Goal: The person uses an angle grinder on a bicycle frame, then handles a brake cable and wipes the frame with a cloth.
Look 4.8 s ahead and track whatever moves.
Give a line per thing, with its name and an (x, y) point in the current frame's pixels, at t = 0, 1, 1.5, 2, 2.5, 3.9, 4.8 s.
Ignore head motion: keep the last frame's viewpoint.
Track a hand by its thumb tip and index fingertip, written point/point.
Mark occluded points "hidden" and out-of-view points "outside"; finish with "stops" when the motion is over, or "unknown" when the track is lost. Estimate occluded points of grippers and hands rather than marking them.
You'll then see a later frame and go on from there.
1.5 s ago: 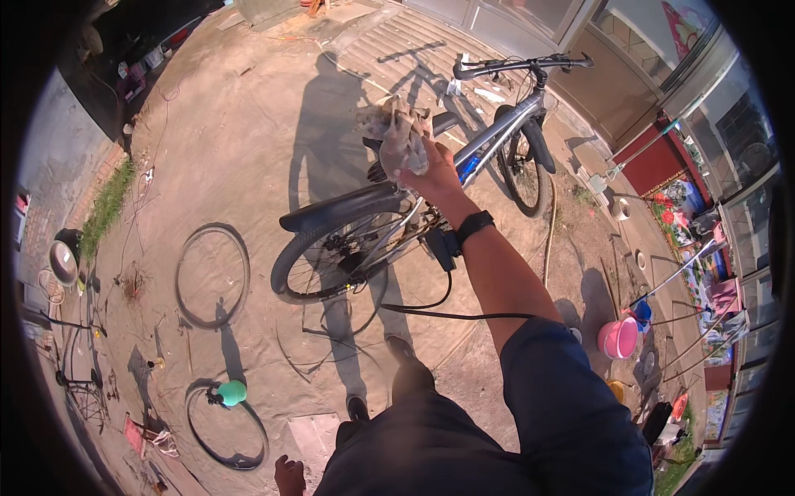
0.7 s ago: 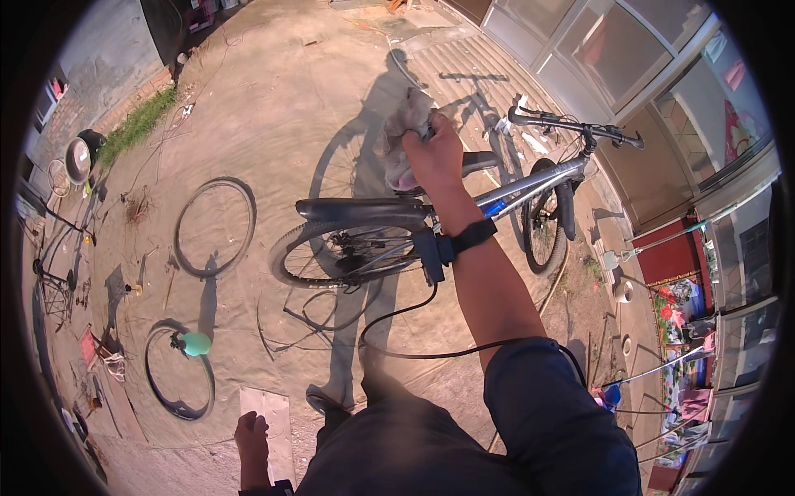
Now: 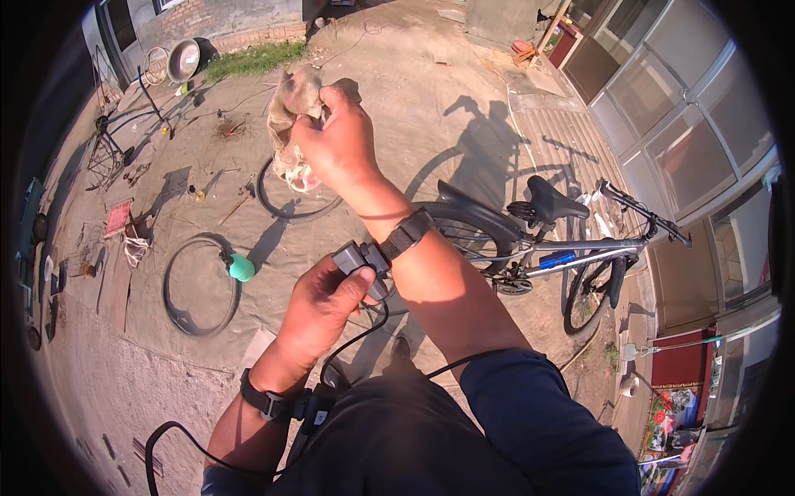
dirty beige cloth: (293, 122) (213, 272) (180, 319) (132, 306) (100, 291) (84, 267) (80, 272)
white patterned rag: (135, 249) (135, 249) (135, 249) (135, 249) (135, 249) (135, 249) (131, 226)
left hand: (369, 270)/(372, 267) (320, 286)/(301, 274) (211, 314)/(205, 307) (125, 318)/(115, 311) (93, 297)/(107, 291) (81, 268)/(83, 266) (77, 266)/(81, 273)
right hand: (305, 117)/(316, 101) (229, 276)/(223, 261) (192, 320)/(185, 313) (141, 305)/(137, 298) (102, 286)/(97, 284) (120, 203)/(127, 195) (120, 218)/(125, 217)

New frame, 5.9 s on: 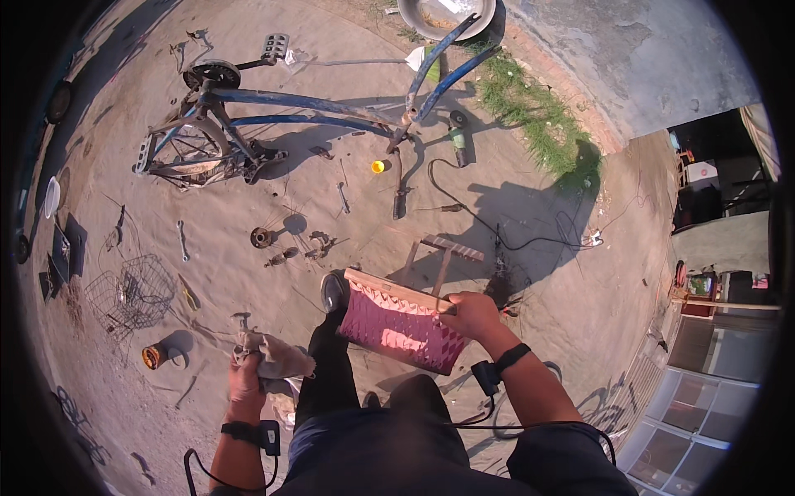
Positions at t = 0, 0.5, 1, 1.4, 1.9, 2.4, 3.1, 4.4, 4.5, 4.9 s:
dirty beige cloth: (273, 357) (307, 288) (362, 261) (355, 246) (350, 206) (362, 192) (396, 202) (234, 91) (246, 91) (254, 82)
wooden folding stool with red woven seat: (401, 316) (400, 273) (429, 282) (417, 312) (407, 296) (401, 273) hidden (398, 240) stops
left hand: (258, 353)/(257, 340) (292, 288)/(289, 276) (346, 258)/(340, 253) (346, 248)/(339, 241) (345, 207)/(335, 199) (363, 191)/(353, 181) (408, 212)/(393, 196) (233, 103)/(229, 83) (245, 103)/(241, 86) (250, 91)/(242, 64)
right hand: (436, 318)/(449, 308) (428, 261)/(425, 260) (445, 265)/(445, 265) (429, 300)/(431, 297) (425, 289)/(420, 285) (419, 273)/(407, 266) (414, 218)/(409, 197) (432, 99)/(433, 101) stops

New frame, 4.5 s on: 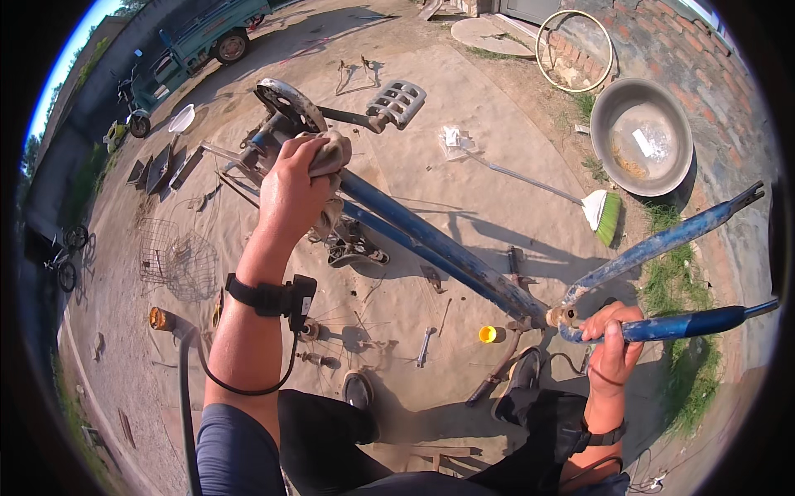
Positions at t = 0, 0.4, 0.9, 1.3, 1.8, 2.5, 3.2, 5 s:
dirty beige cloth: (329, 159) (335, 151) (491, 276) (496, 295) (398, 244) (321, 197) (478, 317) (506, 311)
left hand: (319, 178)/(325, 147) (323, 162)/(324, 111) (482, 294)/(491, 256) (492, 312)/(501, 273) (396, 242)/(398, 224) (306, 208)/(311, 175) (502, 333)/(514, 316) (486, 309)/(489, 281)
right hand: (609, 323)/(608, 325) (611, 322)/(610, 326) (603, 325)/(606, 324) (594, 327)/(596, 330) (610, 326)/(610, 326) (624, 331)/(618, 330) (618, 330)/(613, 328) (613, 326)/(609, 327)

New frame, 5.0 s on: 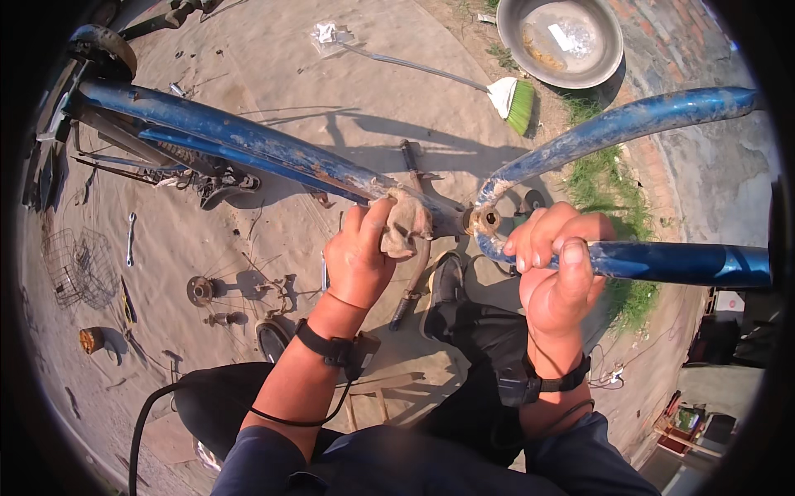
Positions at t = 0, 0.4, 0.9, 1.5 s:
dirty beige cloth: (402, 223) (362, 173) (392, 186) (447, 230)
left hand: (376, 223)/(370, 187) (413, 203)/(428, 173) (432, 256)/(456, 231) (438, 263)/(449, 222)
right hand: (574, 248)/(563, 246) (554, 241)/(553, 242) (551, 239)/(549, 240) (565, 245)/(556, 242)

